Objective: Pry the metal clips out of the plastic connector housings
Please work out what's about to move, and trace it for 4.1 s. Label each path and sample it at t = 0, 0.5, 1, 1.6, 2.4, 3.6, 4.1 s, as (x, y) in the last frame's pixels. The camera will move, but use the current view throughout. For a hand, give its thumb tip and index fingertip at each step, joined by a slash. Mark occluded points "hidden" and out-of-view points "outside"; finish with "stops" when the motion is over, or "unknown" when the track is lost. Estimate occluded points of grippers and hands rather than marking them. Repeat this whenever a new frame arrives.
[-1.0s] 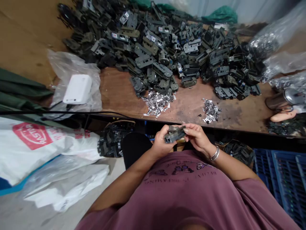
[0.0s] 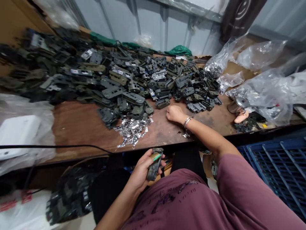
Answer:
dark gray plastic connector housing: (154, 164) (156, 168) (154, 167) (153, 170) (146, 168) (150, 159) (150, 159)
left hand: (160, 156)/(159, 154) (162, 157)/(162, 153) (159, 157)/(159, 157) (159, 160)/(158, 159) (149, 158)/(149, 156) (158, 164)/(155, 155) (158, 165)/(154, 158)
right hand: (168, 114)/(169, 113) (168, 116)/(168, 115) (219, 126)/(218, 127) (161, 128)/(159, 126) (151, 122)/(150, 120) (156, 157)/(152, 157) (156, 160)/(152, 158)

